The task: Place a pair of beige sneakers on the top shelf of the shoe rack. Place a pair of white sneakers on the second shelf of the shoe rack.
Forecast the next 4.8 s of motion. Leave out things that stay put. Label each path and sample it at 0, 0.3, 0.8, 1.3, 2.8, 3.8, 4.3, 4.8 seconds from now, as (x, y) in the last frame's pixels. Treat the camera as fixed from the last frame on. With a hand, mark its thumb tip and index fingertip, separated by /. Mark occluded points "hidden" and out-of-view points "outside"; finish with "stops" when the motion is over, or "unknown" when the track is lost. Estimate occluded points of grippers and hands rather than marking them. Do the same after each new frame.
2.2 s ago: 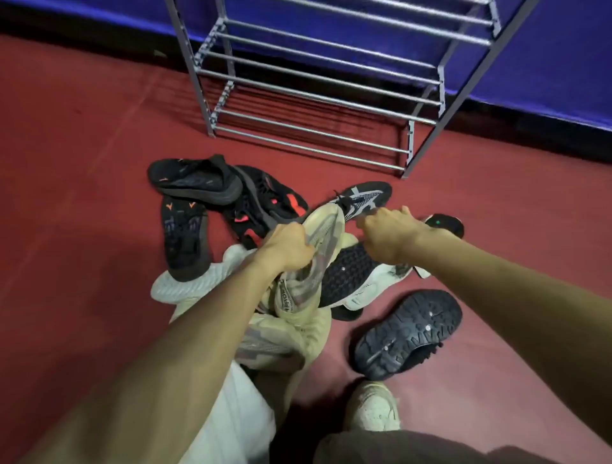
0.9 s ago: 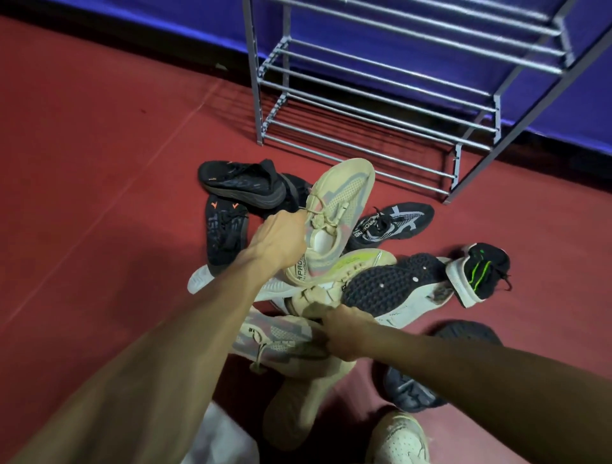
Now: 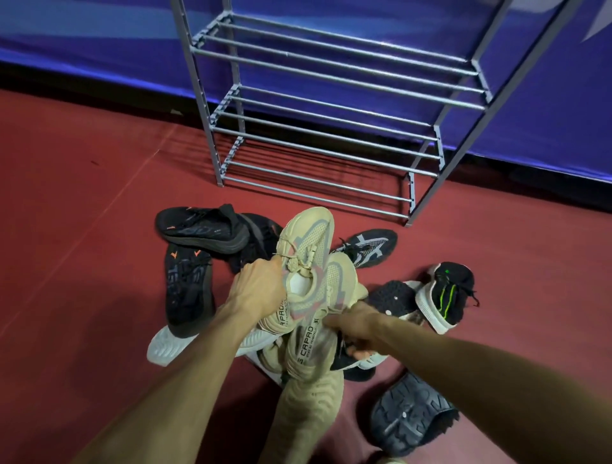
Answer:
beige sneaker with pink and grey pattern: (299, 263) (305, 259) (351, 166) (382, 132) (382, 139) stops
beige sneaker with pink and grey pattern: (323, 311) (344, 298) (408, 187) (418, 143) (423, 149) stops
white sneaker with black sole: (390, 300) (390, 300) (390, 300) (390, 300) (412, 302) (384, 274) (376, 278) (366, 281)
white sneaker with black sole: (373, 360) (373, 360) (373, 360) hidden (395, 334) (389, 325) (384, 323) (386, 320)
left hand: (270, 273)/(273, 265) (281, 267)/(283, 262) (333, 170)/(328, 173) (366, 129)/(360, 132) (367, 340)/(372, 307) (327, 272)/(327, 255) (327, 273)/(330, 263) (314, 285)/(316, 279)
right hand: (330, 323)/(337, 334) (357, 294)/(358, 302) (418, 192)/(425, 207) (437, 137)/(442, 138) (418, 314)/(419, 303) (415, 307)/(404, 291) (397, 331)/(388, 316) (383, 345)/(372, 332)

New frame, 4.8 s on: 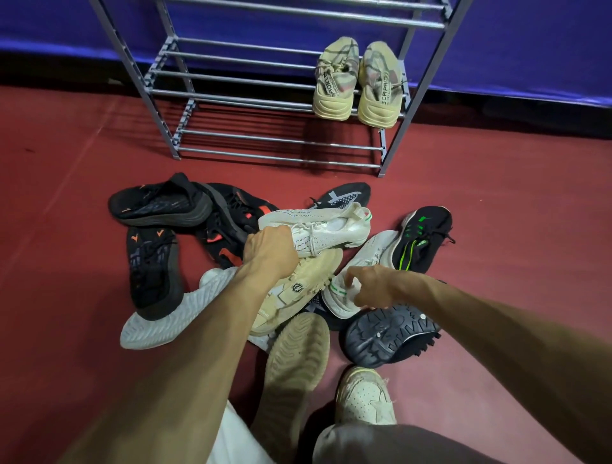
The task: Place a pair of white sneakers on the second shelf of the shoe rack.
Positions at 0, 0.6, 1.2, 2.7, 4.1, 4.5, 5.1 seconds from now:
white sneaker with black sole: (316, 231) (314, 229) (308, 232) (269, 214) (324, 157) hidden hidden
white sneaker with black sole: (360, 273) (366, 269) (383, 245) (318, 207) (365, 144) stops
left hand: (282, 247)/(284, 241) (297, 256)/(300, 251) (326, 263)/(324, 228) (247, 232)/(243, 229) (308, 158)/(301, 159) unknown
right hand: (359, 297)/(348, 287) (336, 293)/(353, 300) (362, 278)/(372, 275) (317, 261)/(318, 263) (368, 163)/(365, 167) unknown

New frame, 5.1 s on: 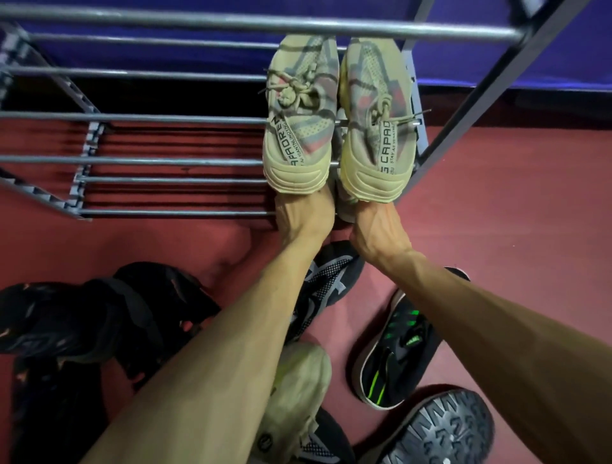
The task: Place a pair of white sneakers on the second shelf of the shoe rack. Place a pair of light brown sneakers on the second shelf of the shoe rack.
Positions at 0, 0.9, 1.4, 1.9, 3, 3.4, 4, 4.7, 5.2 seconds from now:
light brown sneaker with lime stripe: (292, 402) (292, 402) (279, 399) (285, 369) (245, 373) (207, 353) (219, 379) (216, 372) (172, 307)
light brown sneaker with lime stripe: outside outside outside outside outside outside (303, 366) (295, 351) (254, 302)
left hand: (322, 173)/(317, 174) (324, 396)/(316, 393) (247, 452)/outside (254, 448)/(241, 404) (168, 458)/(181, 436) outside/(122, 443) (152, 457)/(154, 431) (152, 445)/(150, 446) (117, 366)/(109, 378)
right hand: (369, 229)/(359, 210) (383, 400)/(371, 349) (316, 457)/(306, 417) (321, 460)/(321, 420) outside outside/(299, 448) (301, 455)/(318, 444) (317, 427)/(320, 415) (294, 346)/(288, 335)

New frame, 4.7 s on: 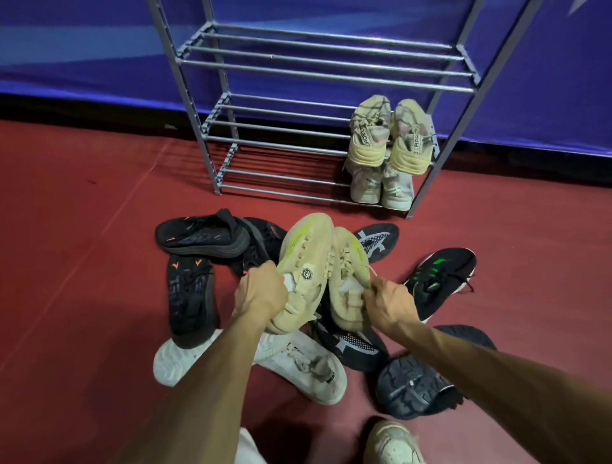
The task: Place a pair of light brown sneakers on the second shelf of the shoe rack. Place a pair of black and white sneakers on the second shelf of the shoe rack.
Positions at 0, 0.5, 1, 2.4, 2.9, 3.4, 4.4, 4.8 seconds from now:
light brown sneaker with lime stripe: (301, 271) (288, 216) (296, 172) stops
light brown sneaker with lime stripe: (349, 277) (328, 235) (330, 185) (328, 169) stops
black and white mesh sneaker: (375, 243) (375, 243) (375, 243) (375, 243) (362, 247) (372, 255) (310, 272) (318, 287)
black and white mesh sneaker: (350, 342) (350, 342) (350, 342) (350, 342) (350, 342) (343, 335) (359, 296) (356, 300)
left hand: (277, 274)/(273, 279) (268, 226)/(264, 231) (276, 180)/(274, 180) (327, 219)/(334, 219) (339, 270)/(343, 255) (345, 269)/(344, 267) (282, 286)/(289, 281) (311, 286)/(294, 298)
right hand: (370, 290)/(370, 293) (360, 239)/(355, 240) (353, 195)/(348, 195) (363, 207)/(366, 207) (374, 306)/(372, 303) (370, 334)/(372, 320) (402, 262)/(383, 255) (364, 250)/(351, 239)

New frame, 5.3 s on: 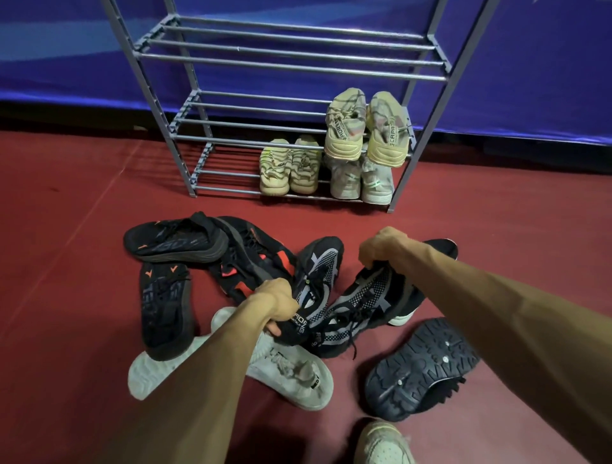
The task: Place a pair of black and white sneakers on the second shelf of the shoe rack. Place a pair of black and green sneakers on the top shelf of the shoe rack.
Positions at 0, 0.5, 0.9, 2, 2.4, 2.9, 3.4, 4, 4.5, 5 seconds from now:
black and white mesh sneaker: (310, 285) (299, 274) (294, 277) (274, 240) (262, 162) (254, 126) (260, 122) (258, 117) stops
black and white mesh sneaker: (360, 306) (334, 281) (320, 293) (324, 249) (308, 171) (297, 111) (300, 111) (303, 122) stops
left hand: (290, 304)/(287, 311) (273, 300)/(274, 307) (268, 300)/(272, 308) (247, 256)/(246, 265) (234, 193)/(242, 201) (231, 130)/(232, 143) (240, 129)/(235, 135) (276, 236)/(283, 246) (365, 300)/(367, 312) (353, 326)/(353, 335)
right hand: (363, 261)/(369, 258) (346, 270)/(350, 263) (327, 308)/(343, 292) (341, 306)/(327, 282) (319, 220)/(311, 195) (306, 144)/(299, 127) (310, 136)/(312, 136) (339, 185)/(338, 202) (416, 297)/(411, 301) (413, 399)/(388, 349)

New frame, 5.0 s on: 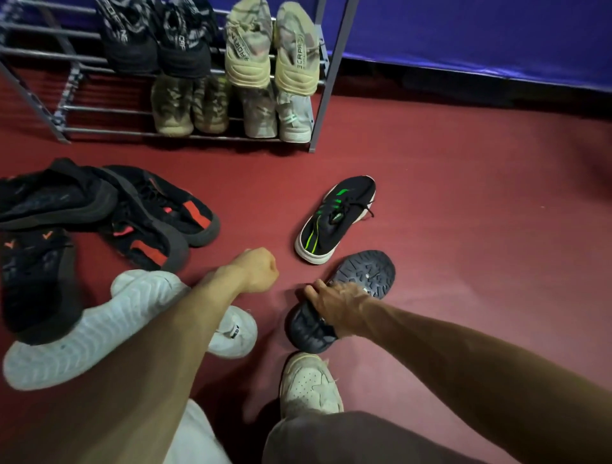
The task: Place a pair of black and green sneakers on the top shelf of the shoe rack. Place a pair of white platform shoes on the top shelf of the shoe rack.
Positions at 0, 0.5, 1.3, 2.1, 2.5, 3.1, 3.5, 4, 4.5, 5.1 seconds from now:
black and green sneaker: (336, 218) (336, 218) (336, 218) (339, 223) (259, 189) outside outside outside stops
black and green sneaker: (341, 298) (291, 250) (289, 213) (384, 244) (320, 199) outside outside outside outside outside
left hand: (271, 271)/(272, 280) (248, 220)/(247, 230) (273, 218)/(274, 213) (319, 228)/(307, 232) (239, 204)/(231, 216) outside outside outside (185, 27)/(168, 48) (136, 303)/(117, 280)
right hand: (332, 328)/(309, 287) (304, 274)/(287, 262) (301, 238)/(309, 260) (404, 260)/(405, 272) (352, 223)/(355, 247) outside/(334, 25) outside outside (223, 4)/(234, 36) (200, 218)/(218, 210)

